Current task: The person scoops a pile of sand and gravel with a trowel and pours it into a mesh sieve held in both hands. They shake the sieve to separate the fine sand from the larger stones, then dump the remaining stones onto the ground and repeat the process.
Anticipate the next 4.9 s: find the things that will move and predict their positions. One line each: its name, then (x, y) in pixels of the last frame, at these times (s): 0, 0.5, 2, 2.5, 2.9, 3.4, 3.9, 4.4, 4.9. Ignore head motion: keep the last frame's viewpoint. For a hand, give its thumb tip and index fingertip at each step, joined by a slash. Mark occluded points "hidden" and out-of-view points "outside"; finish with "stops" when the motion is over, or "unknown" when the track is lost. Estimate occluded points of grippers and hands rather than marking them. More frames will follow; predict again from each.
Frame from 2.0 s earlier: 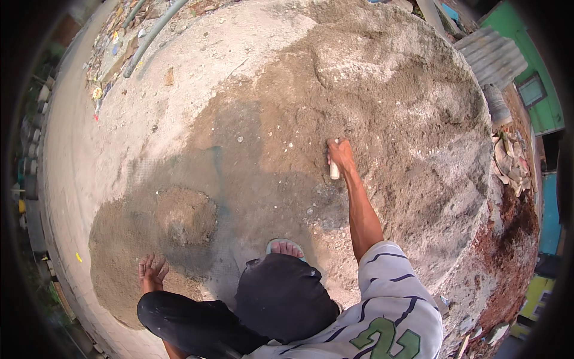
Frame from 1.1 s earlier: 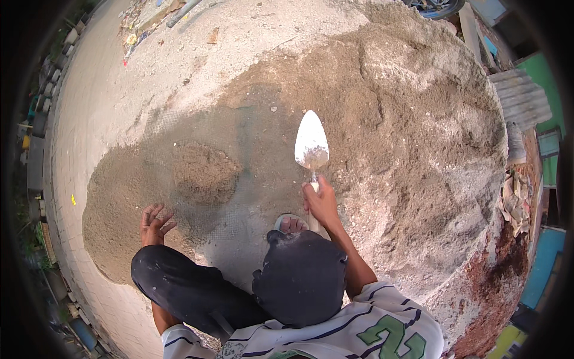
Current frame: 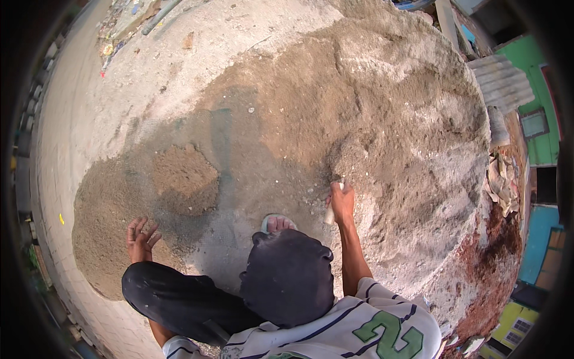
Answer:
metal trowel with pale handle: (339, 181) (269, 151) (324, 227) (344, 224) (250, 170) (367, 227) (374, 219) (375, 200) (363, 212)
left hand: (144, 233)/(137, 217) (143, 224)/(137, 210) (142, 228)/(137, 216) (138, 224)/(134, 212) stops
right hand: (333, 183)/(334, 187) (266, 187)/(271, 186) (328, 235)/(327, 242) (340, 225)/(340, 230) (265, 211)/(274, 207) (366, 238)/(362, 240) (374, 225)/(370, 227) (376, 206)/(373, 208) (363, 226)/(360, 227)

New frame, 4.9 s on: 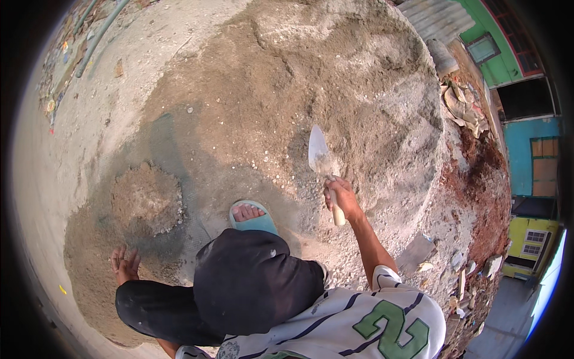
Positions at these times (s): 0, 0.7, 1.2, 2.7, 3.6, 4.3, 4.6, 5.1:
metal trowel with pale handle: (325, 168) (295, 161) (192, 156) (240, 189) (208, 137) (231, 115) (162, 129) (193, 185)
right hand: (330, 182)/(328, 184) (292, 162)/(294, 168) (214, 189)/(220, 185) (255, 194)/(255, 197) (222, 173)/(227, 168) (237, 118)/(241, 120) (200, 148)/(208, 139) (193, 132)/(202, 113)

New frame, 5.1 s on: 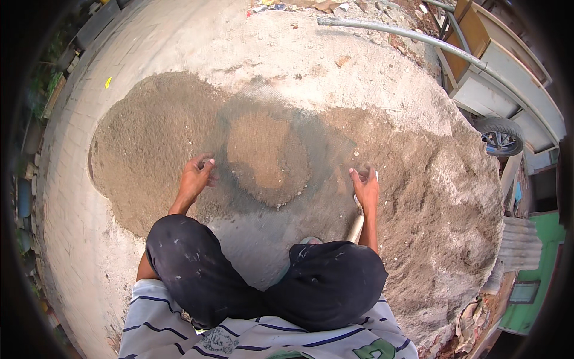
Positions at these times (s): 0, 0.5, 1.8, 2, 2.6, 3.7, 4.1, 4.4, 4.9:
green wire mesh sieve: (271, 159) (272, 154) (162, 104) (152, 110) (147, 110) (128, 116) (128, 113) (131, 117) (116, 116)
left hand: (212, 163)/(211, 156) (207, 153)/(209, 150) (74, 129)/(79, 128) (79, 131)/(84, 131) (77, 138)/(81, 136) (65, 158)/(68, 156) (67, 160)/(69, 158) (66, 155)/(69, 152) (58, 157)/(61, 153)
right hand: (352, 171)/(366, 167) (345, 133)/(345, 136) (267, 4)/(268, 10) (246, 2)/(246, 8) outside/(240, 5) (208, 9)/(211, 12) (203, 3)/(207, 6) (206, 6)/(211, 10) (181, 5)/(185, 9)

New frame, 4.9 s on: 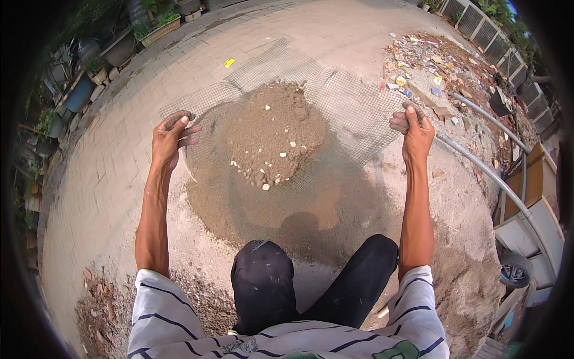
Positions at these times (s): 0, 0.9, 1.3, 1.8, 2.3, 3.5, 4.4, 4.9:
green wire mesh sieve: (278, 135) (280, 130) (261, 128) (276, 129) (267, 134) (262, 147) (237, 149) (249, 146)
left hand: (180, 120)/(182, 116) (172, 114)/(173, 110) (162, 113)/(164, 109) (174, 111)/(176, 106) (166, 113)/(167, 109) (170, 121)/(170, 117) (157, 128)/(157, 124) (172, 128)/(173, 123)
right hand: (402, 105)/(395, 103) (387, 106)/(382, 103) (379, 95)/(374, 94) (403, 106)/(397, 104) (384, 111)/(379, 110) (390, 117)/(386, 117) (361, 119)/(358, 118) (389, 120)/(386, 116)

